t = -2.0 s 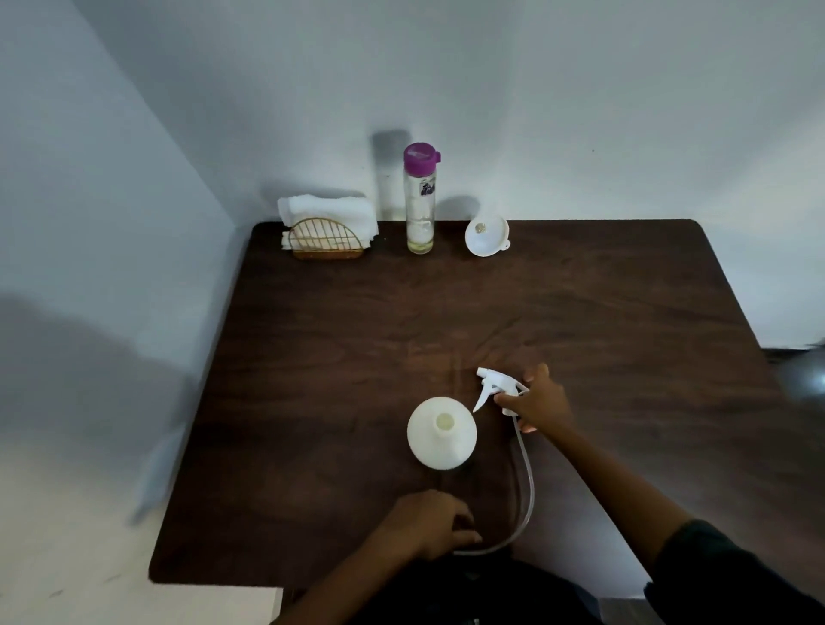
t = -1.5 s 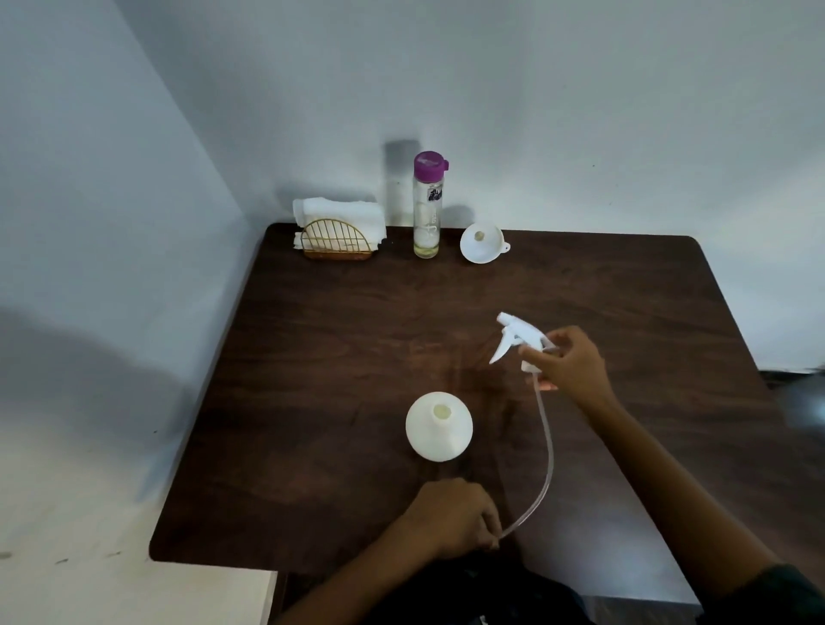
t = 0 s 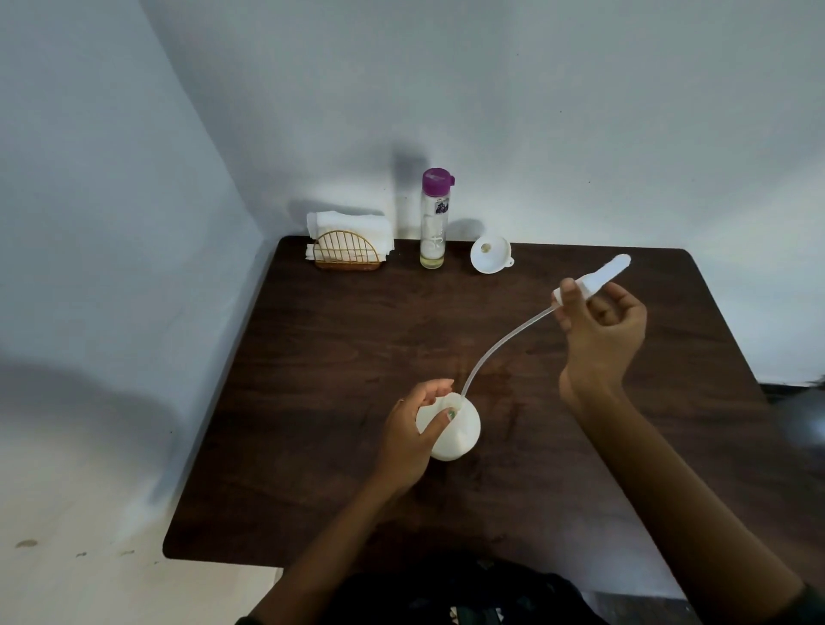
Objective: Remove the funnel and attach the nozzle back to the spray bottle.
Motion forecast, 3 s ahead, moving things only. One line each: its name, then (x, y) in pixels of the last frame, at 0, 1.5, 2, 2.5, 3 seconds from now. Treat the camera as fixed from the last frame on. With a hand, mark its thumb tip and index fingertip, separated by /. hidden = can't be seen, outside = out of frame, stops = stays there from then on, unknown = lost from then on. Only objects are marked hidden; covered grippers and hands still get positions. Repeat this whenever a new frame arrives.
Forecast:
white trigger spray nozzle with tube: (590, 282) (464, 388) (466, 390) (463, 394) (463, 397)
left hand: (458, 408)/(454, 383) (452, 419)/(449, 395) (448, 421)/(445, 399) stops
right hand: (570, 280)/(604, 284) (449, 415)/(453, 395) (430, 420)/(437, 390) (427, 423)/(450, 396) (432, 422)/(453, 402)

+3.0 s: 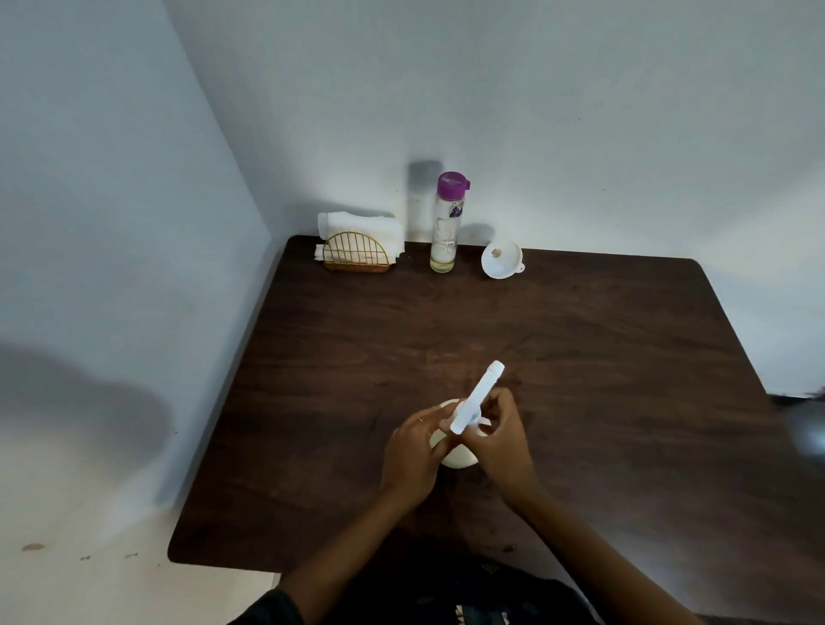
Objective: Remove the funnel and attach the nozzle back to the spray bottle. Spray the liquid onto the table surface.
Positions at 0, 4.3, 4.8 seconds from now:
white trigger spray nozzle with tube: (476, 399) (591, 250) (578, 198)
translucent spray bottle body: (458, 438) (564, 300) (557, 247)
right hand: (446, 424)/(467, 404) (580, 275)/(589, 265) (566, 225)/(576, 215)

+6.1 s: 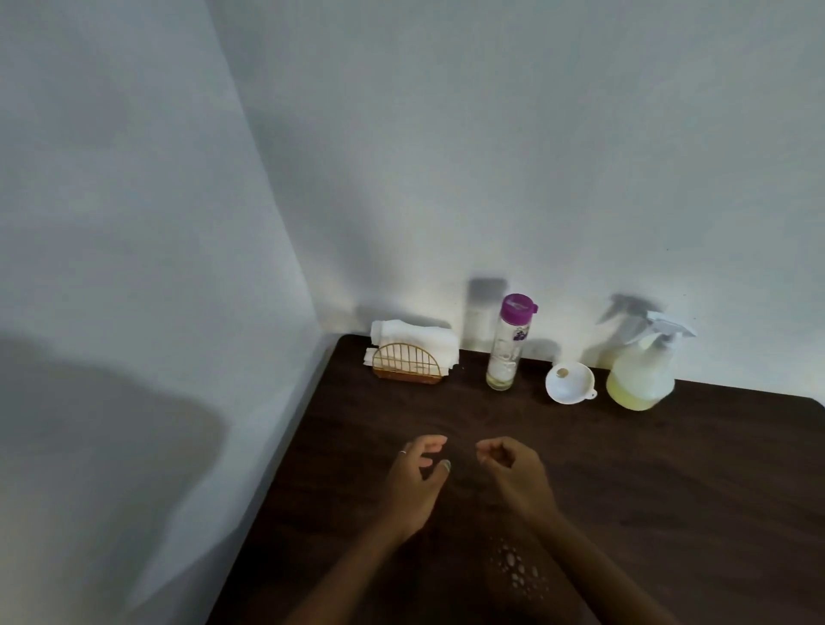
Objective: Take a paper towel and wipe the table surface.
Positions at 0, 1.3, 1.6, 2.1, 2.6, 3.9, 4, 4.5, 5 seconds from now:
left hand: (449, 460)/(449, 436) (386, 323)/(383, 312) (381, 310)/(383, 310) (374, 318)/(377, 316) (375, 319)/(378, 321) (377, 326)/(383, 324) (377, 323)/(383, 326) (387, 339)/(386, 321) (379, 345)/(383, 330)
right hand: (482, 457)/(475, 449) (440, 336)/(444, 331) (438, 335)/(445, 330) (401, 325)/(401, 313) (386, 318)/(387, 317) (382, 331)/(381, 329) (383, 328)/(384, 326) (390, 332)/(392, 332) (390, 337)/(391, 337)

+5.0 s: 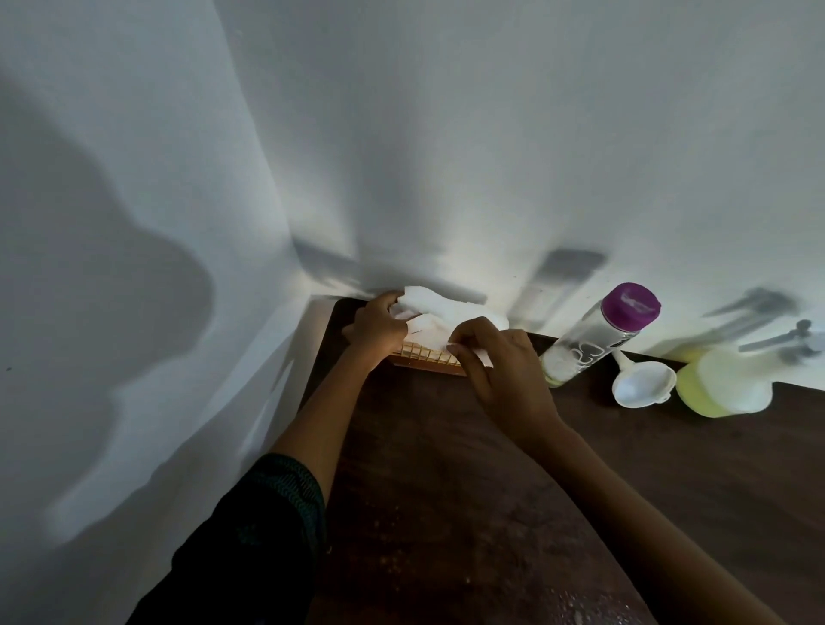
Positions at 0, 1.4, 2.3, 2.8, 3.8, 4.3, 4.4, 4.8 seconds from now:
white paper towel sheet: (436, 331) outside outside outside outside outside outside (509, 449)
left hand: (407, 325)/(408, 299) outside outside outside outside outside outside/(451, 607) (318, 616)/(276, 573)
right hand: (454, 343)/(455, 341) outside outside outside outside outside outside/(577, 610) (521, 452)/(512, 428)

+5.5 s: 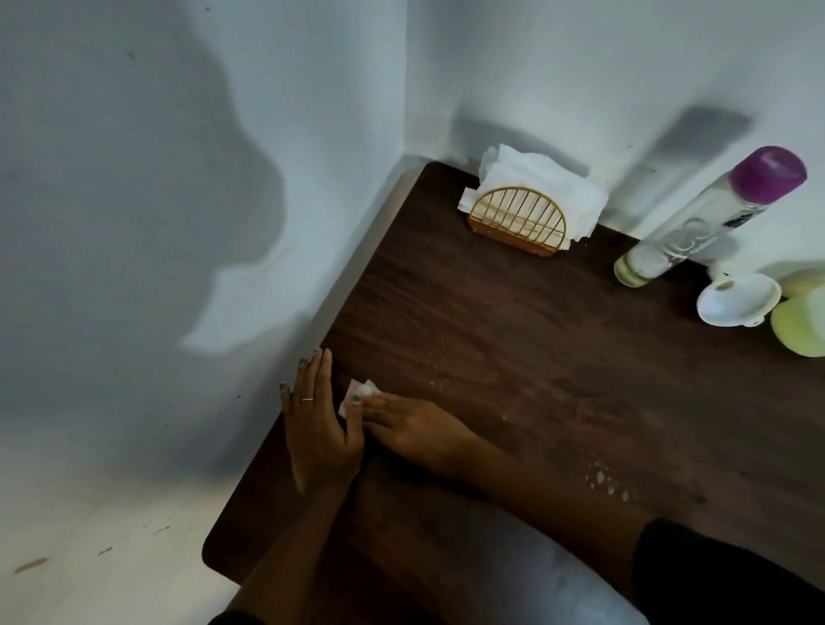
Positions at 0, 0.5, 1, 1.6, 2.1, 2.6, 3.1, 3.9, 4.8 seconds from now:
white paper towel sheet: (360, 397) (482, 301) (520, 285) (434, 403) (429, 429) (630, 316) (510, 396) (620, 387) (725, 391)
left hand: (349, 388)/(327, 352) (377, 388)/(351, 351) (385, 387)/(356, 350) (385, 390)/(361, 354) (386, 388)/(361, 353) (386, 389)/(361, 353) (390, 392)/(364, 354) (413, 402)/(387, 359) (439, 428)/(403, 375)
right hand: (378, 437)/(355, 413) (450, 347)/(455, 327) (513, 321)/(503, 287) (448, 443)/(421, 417) (422, 497)/(399, 476) (629, 362)/(615, 314) (521, 439)/(500, 404) (633, 436)/(606, 392) (732, 444)/(714, 388)

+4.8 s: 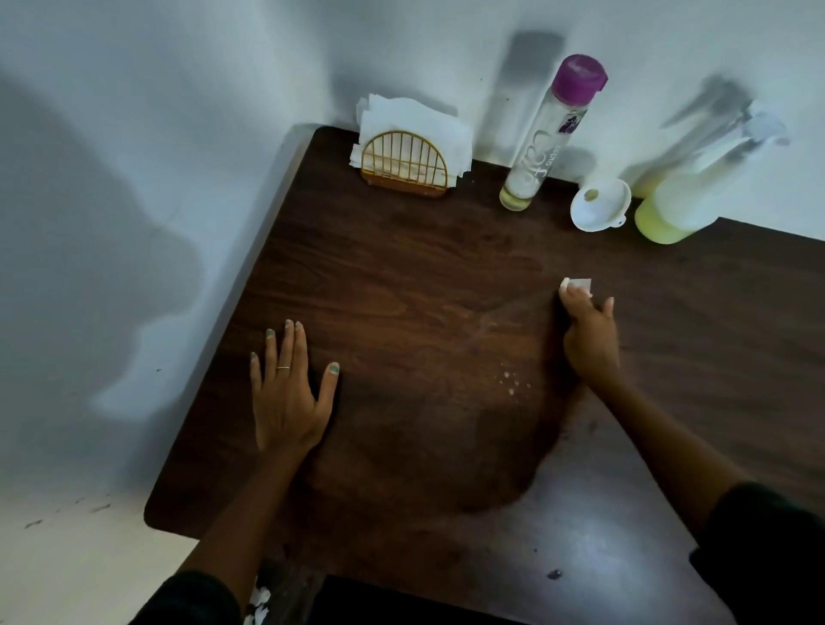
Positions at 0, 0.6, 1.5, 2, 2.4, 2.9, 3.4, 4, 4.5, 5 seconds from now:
white paper towel sheet: (576, 287) (487, 339) (507, 377) (509, 380) (509, 387) (505, 404) (544, 290) (414, 421) (518, 332) (591, 307)
left hand: (332, 365)/(296, 327) (331, 366)/(294, 328) (495, 365)/(493, 358) (500, 367)/(503, 365) (512, 383)/(505, 362) (503, 388)/(497, 356) (374, 389)/(366, 360) stops
right hand: (586, 329)/(570, 287) (483, 368)/(472, 340) (520, 372)/(501, 353) (505, 383)/(510, 369) (530, 391)/(528, 358) (509, 396)/(508, 389) (554, 297)/(548, 291) (415, 480)/(418, 417) (490, 367)/(516, 331) (578, 328)/(584, 308)

